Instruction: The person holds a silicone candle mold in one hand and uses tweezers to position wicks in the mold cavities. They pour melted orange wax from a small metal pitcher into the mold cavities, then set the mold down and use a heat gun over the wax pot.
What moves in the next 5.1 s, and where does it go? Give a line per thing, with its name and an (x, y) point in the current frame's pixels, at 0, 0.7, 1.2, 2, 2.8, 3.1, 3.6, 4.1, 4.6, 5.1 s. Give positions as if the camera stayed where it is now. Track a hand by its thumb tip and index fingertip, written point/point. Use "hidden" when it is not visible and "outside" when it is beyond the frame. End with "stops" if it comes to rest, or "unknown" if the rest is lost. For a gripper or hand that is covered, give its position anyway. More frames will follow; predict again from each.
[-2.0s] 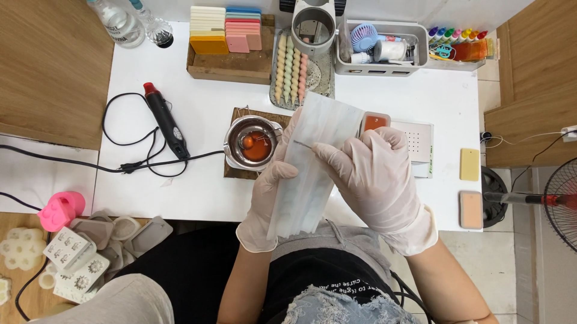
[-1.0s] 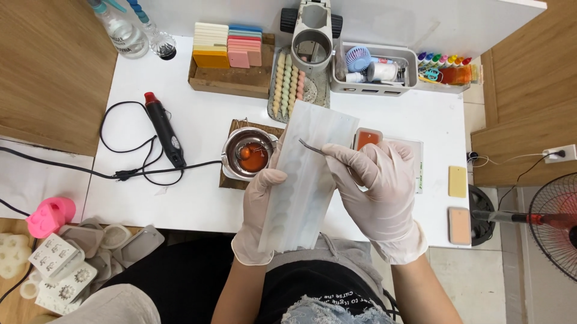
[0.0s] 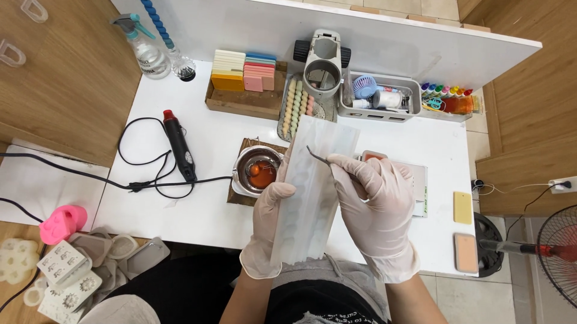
long translucent silicone candle mold: (312, 189) (309, 192) (205, 198) (170, 201) (172, 201) (177, 204) (184, 209) (199, 199) stops
curved metal tweezers: (328, 163) (319, 167) (293, 176) (257, 183) (266, 182) (274, 185) (285, 193) (282, 194) (284, 199) (275, 200)
left hand: (290, 189)/(307, 158) (288, 194)/(299, 160) (189, 199)/(203, 162) (150, 203)/(162, 170) (154, 203)/(164, 168) (156, 207)/(168, 175) (164, 209)/(177, 175) (178, 204)/(195, 171) (177, 206)/(190, 172) (181, 204)/(198, 171)
right hand: (333, 170)/(334, 158) (325, 174)/(325, 162) (295, 179)/(292, 173) (259, 193)/(260, 188) (265, 183)/(274, 181) (278, 182)/(283, 188) (278, 195)/(283, 191) (276, 196)/(281, 192) (274, 201)/(283, 202) (271, 201)/(276, 196)

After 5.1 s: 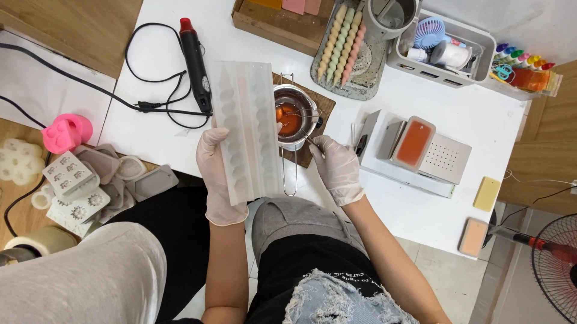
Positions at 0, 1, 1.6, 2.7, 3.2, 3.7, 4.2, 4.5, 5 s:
long translucent silicone candle mold: (248, 131) (369, 143) (368, 153) (367, 153) (368, 151) (369, 153) (370, 149) stops
curved metal tweezers: (315, 145) (451, 130) (467, 127) (443, 130) (449, 130) (428, 141) (433, 135) (423, 139) (414, 143)
left hand: (227, 132)/(246, 95) (343, 130)/(376, 114) (339, 151)/(359, 131) (338, 139)/(367, 131) (335, 136)/(363, 136) (343, 137)/(375, 128) (340, 134)/(381, 127) (345, 135)/(387, 128) (342, 133)/(382, 124)
right hand: (310, 145)/(317, 141) (446, 143)/(457, 126) (467, 141)/(480, 125) (442, 144)/(452, 129) (449, 145)/(462, 128) (432, 153)/(445, 139) (432, 152)/(441, 138) (423, 157)/(430, 141) (413, 160)/(423, 144)

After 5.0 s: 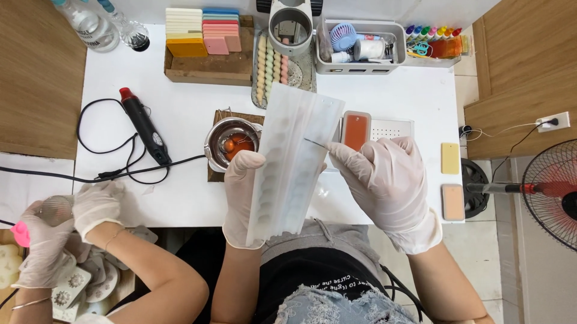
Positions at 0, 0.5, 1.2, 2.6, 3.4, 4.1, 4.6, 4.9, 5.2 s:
long translucent silicone candle mold: (294, 164) (295, 168) (291, 168) (384, 208) (386, 188) (403, 179) (395, 175) (395, 177) (406, 180)
curved metal tweezers: (326, 148) (326, 148) (346, 127) (467, 171) (466, 141) (458, 144) (470, 151) (464, 153) (458, 152)
left hand: (261, 161)/(300, 140) (263, 162)/(300, 142) (254, 162)/(302, 136) (358, 188)/(382, 197) (366, 185)/(392, 197) (360, 202)/(370, 194) (341, 199)/(347, 191) (339, 200)/(345, 193) (340, 205)/(342, 202)
right hand: (335, 162)/(331, 147) (341, 151)/(335, 134) (360, 136)/(354, 121) (483, 189)/(468, 177) (484, 147)/(460, 146) (471, 144)/(452, 146) (479, 151)/(461, 152) (475, 154)/(458, 155) (469, 152)/(450, 155)

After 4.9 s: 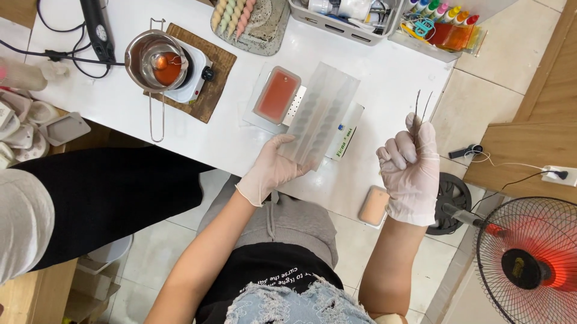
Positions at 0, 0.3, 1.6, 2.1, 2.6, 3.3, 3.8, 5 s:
long translucent silicone candle mold: (320, 116) (326, 120) (333, 109) stops
curved metal tweezers: (418, 119) (417, 118) (454, 174) (441, 225) (430, 223) (445, 213) (483, 212) (525, 236)
small rectangular mold with red-orange wax: (277, 95) (277, 95) (280, 81) (288, 100) (290, 107) (273, 106) (249, 108) (375, 153)
left hand: (290, 137)/(307, 136) (286, 141)/(300, 144) (292, 107)/(273, 48) (283, 76)/(290, 85) (284, 88)/(291, 97) (262, 83)/(277, 89) (223, 84)/(246, 81) (383, 140)/(365, 138)
right hand: (431, 124)/(412, 120) (429, 122)/(408, 119) (463, 188)/(436, 191) (453, 233)/(423, 235) (441, 228)/(412, 230) (456, 221)/(427, 225) (494, 219)/(469, 221) (531, 242)/(514, 248)

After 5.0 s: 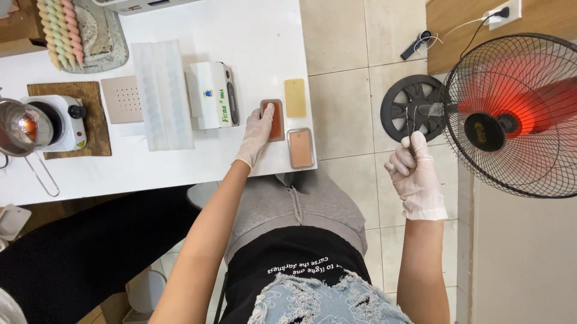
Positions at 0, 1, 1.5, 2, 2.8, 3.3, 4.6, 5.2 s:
curved metal tweezers: (412, 129) (260, 125) (95, 146) (61, 120) (76, 125) (80, 121) (59, 132) (61, 123)
left hand: (270, 104)/(263, 109) (222, 178)/(233, 160) (89, 186)/(101, 175) (73, 173)/(72, 168) (66, 166)/(63, 159) (61, 165)/(62, 158) outside (52, 118)/(35, 128)
right hand: (419, 132)/(409, 145) (271, 136)/(260, 135) (106, 157)/(115, 154) (69, 129)/(73, 121) (79, 131)/(84, 125) (83, 129)/(90, 124) (52, 137)/(65, 129) (53, 130)/(68, 118)

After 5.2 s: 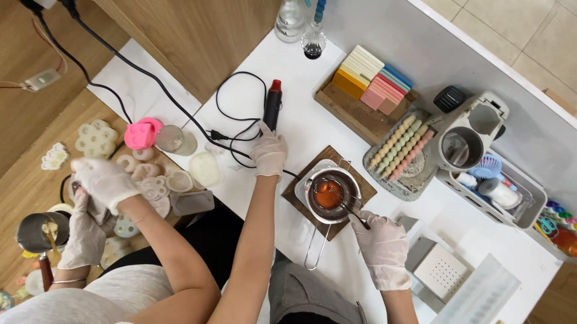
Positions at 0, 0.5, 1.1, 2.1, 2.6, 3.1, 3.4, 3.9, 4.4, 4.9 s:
curved metal tweezers: (355, 215) (355, 218) (351, 218) (360, 255) (376, 253) (377, 266) (394, 259) (408, 223) (410, 208) (383, 206)
black heat gun with red nozzle: (271, 112) (271, 112) (271, 112) (271, 112) (271, 112) (271, 112) (271, 112) (271, 112) (266, 106) (241, 155)
left hand: (281, 137)/(258, 125) (295, 158)/(276, 140) (318, 238)/(308, 214) (371, 287)/(366, 274) unknown
right hand: (350, 218)/(359, 214) (351, 218)/(358, 214) (359, 229)/(359, 224) (367, 262)/(357, 267) (386, 266)/(368, 257) (386, 280)/(372, 270) (398, 275)/(382, 261) (410, 239)/(400, 230) (411, 224)/(401, 216) (389, 221)/(377, 215)

